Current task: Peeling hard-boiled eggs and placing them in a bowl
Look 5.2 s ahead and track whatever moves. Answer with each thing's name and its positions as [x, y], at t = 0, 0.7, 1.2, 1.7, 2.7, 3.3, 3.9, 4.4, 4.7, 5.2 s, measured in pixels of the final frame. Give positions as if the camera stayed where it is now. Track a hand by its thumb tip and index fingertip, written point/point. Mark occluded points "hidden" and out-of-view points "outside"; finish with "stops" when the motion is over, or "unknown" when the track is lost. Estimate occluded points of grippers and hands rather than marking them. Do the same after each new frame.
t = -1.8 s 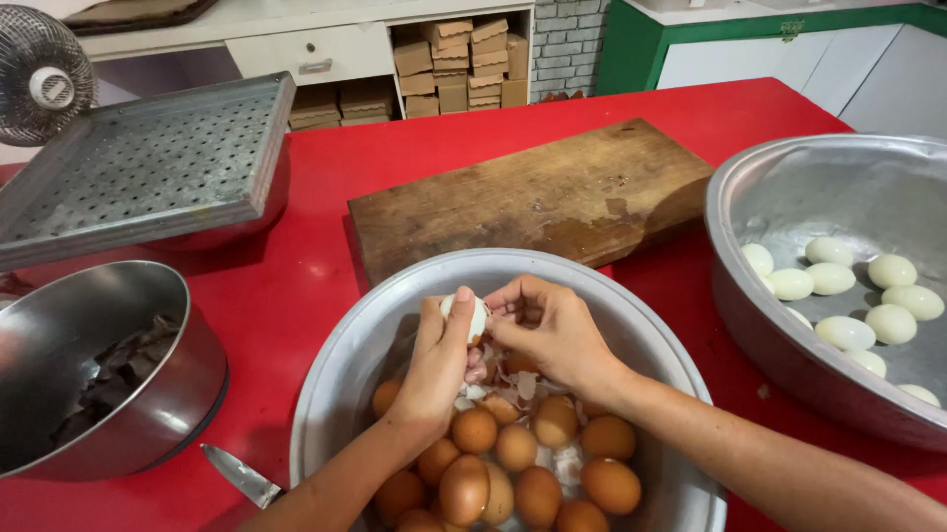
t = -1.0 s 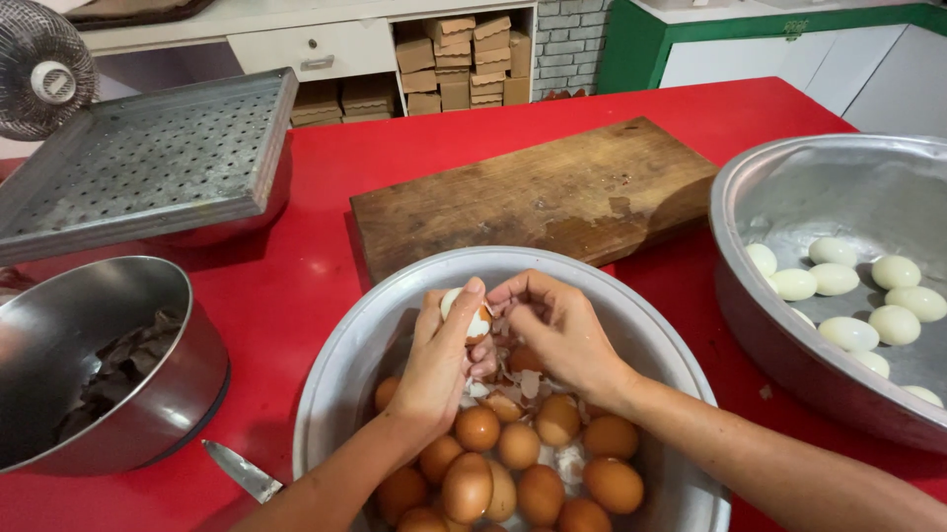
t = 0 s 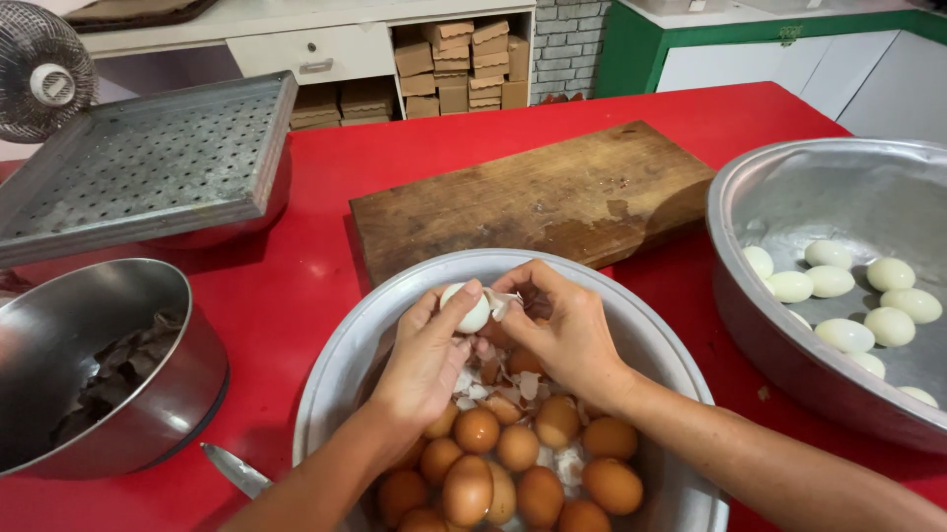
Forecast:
partly peeled boiled egg: [466, 307] [473, 324] [462, 317] [470, 318] [457, 321] [450, 317] [459, 320] [463, 329] stops
left hand: [483, 279]/[477, 290] [483, 292]/[495, 302] [486, 285]/[482, 304] [495, 303]/[491, 304] [487, 295]/[478, 295] [472, 288]/[467, 291] [475, 288]/[473, 294] [467, 275]/[475, 308] [477, 281]/[480, 308] [467, 293]/[464, 306]
right hand: [505, 308]/[494, 291] [533, 319]/[525, 313] [483, 325]/[487, 309] [514, 295]/[505, 297] [476, 325]/[478, 308] [471, 326]/[473, 306] [498, 322]/[494, 312] [483, 330]/[478, 306] [492, 322]/[484, 314] [476, 318]/[473, 312]

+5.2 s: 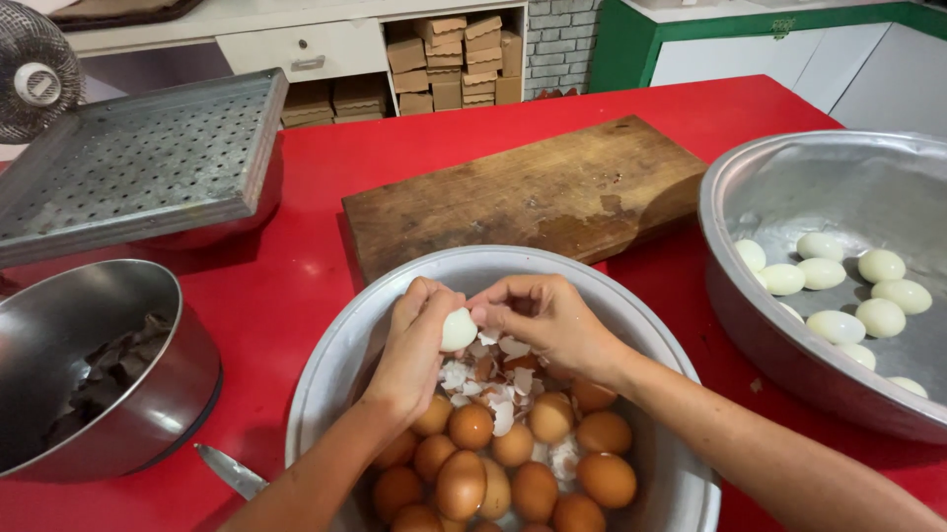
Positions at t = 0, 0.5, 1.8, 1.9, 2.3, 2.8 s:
left hand: [459, 291]/[456, 304] [464, 302]/[459, 298] [469, 302]/[472, 325] [469, 301]/[474, 323] [465, 294]/[472, 305] [485, 337]/[472, 325]
right hand: [468, 317]/[464, 311] [487, 301]/[473, 305] [487, 331]/[474, 323] [488, 327]/[474, 319] [516, 298]/[502, 287] [499, 324]/[493, 318]

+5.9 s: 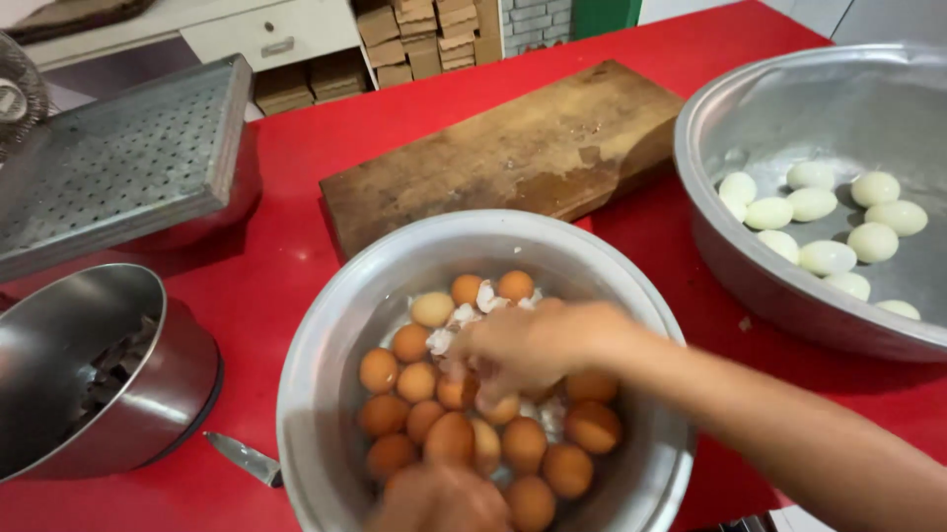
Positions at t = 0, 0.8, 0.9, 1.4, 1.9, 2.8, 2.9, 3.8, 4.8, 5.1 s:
boiled egg: hidden [507, 340] [480, 319] [444, 295] [441, 295] [445, 300] [445, 296] [440, 284] [441, 272] [450, 276]
left hand: [479, 474]/[462, 522] [506, 361]/[481, 352] [505, 317]/[484, 303] [466, 312]/[454, 278] [458, 314]/[456, 279] [453, 283]/[453, 274] [458, 286]/[450, 270] [460, 303]/[445, 270] [446, 264]/[438, 251] [451, 267]/[445, 255]
right hand: [490, 405]/[461, 386] [517, 374]/[494, 327] [491, 348]/[470, 298] [462, 300]/[462, 280] [459, 284]/[455, 280] [444, 287]/[446, 277] [452, 277]/[450, 274] [460, 275]/[458, 274] [460, 275]/[455, 264] [467, 283]/[466, 268]

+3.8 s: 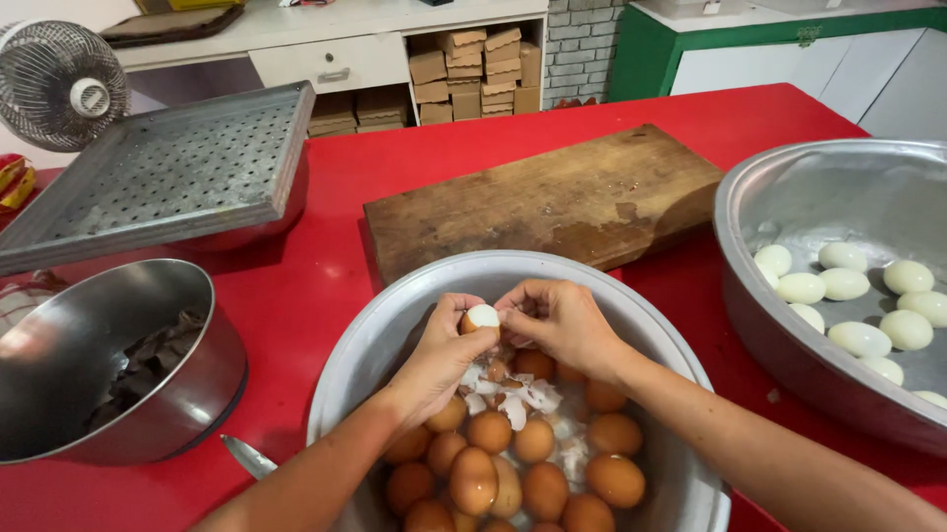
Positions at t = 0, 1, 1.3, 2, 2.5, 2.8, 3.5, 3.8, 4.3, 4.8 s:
left hand: [495, 343]/[482, 308] [487, 303]/[479, 289] [491, 306]/[484, 293] [489, 311]/[483, 309] [493, 314]/[491, 312] [492, 301]/[493, 319] [493, 299]/[498, 316] [479, 291]/[491, 316] [474, 294]/[486, 315] [489, 293]/[486, 313]
right hand: [499, 316]/[497, 314] [499, 316]/[493, 303] [503, 324]/[502, 308] [494, 324]/[494, 317] [505, 330]/[507, 317] [482, 330]/[482, 322] [505, 325]/[495, 314] [487, 329]/[483, 313] [521, 352]/[516, 352] [487, 338]/[491, 322]

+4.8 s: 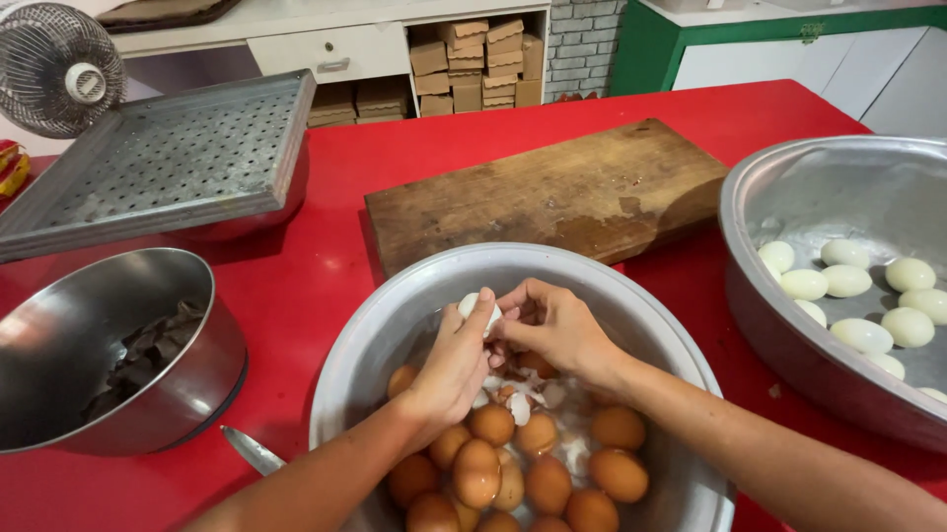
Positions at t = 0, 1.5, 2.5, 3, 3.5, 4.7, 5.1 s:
boiled egg: [481, 313] [474, 322] [476, 330] [476, 326] [478, 335] [488, 350] [481, 322]
left hand: [492, 286]/[489, 305] [489, 284]/[483, 309] [480, 285]/[480, 305] [477, 285]/[479, 306] [508, 306]/[500, 310] [509, 314]/[502, 323] [474, 289]/[484, 301]
right hand: [490, 331]/[494, 315] [481, 337]/[489, 316] [479, 339]/[485, 319] [496, 333]/[485, 314] [530, 330]/[528, 335] [520, 305]/[510, 293] [489, 337]/[486, 289]

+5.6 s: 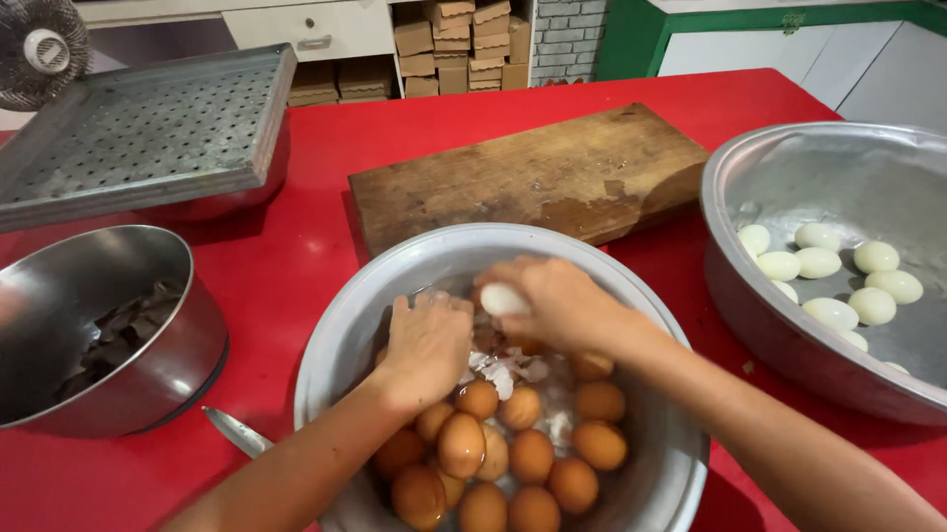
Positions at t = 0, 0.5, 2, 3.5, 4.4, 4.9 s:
boiled egg: [503, 300] [565, 241] [802, 288] stops
brown boiled egg: [519, 406] [519, 406] hidden [475, 234] [535, 195] [539, 197]
left hand: [466, 336]/[462, 322] [454, 364]/[464, 325] [460, 350]/[444, 351] [464, 328]/[453, 321] [468, 334]/[455, 329] [473, 332]/[461, 330]
right hand: [498, 324]/[481, 284] [543, 258]/[540, 223] [476, 482]/[482, 434] [466, 254]/[468, 218] [522, 207]/[543, 171] [531, 210]/[543, 185]

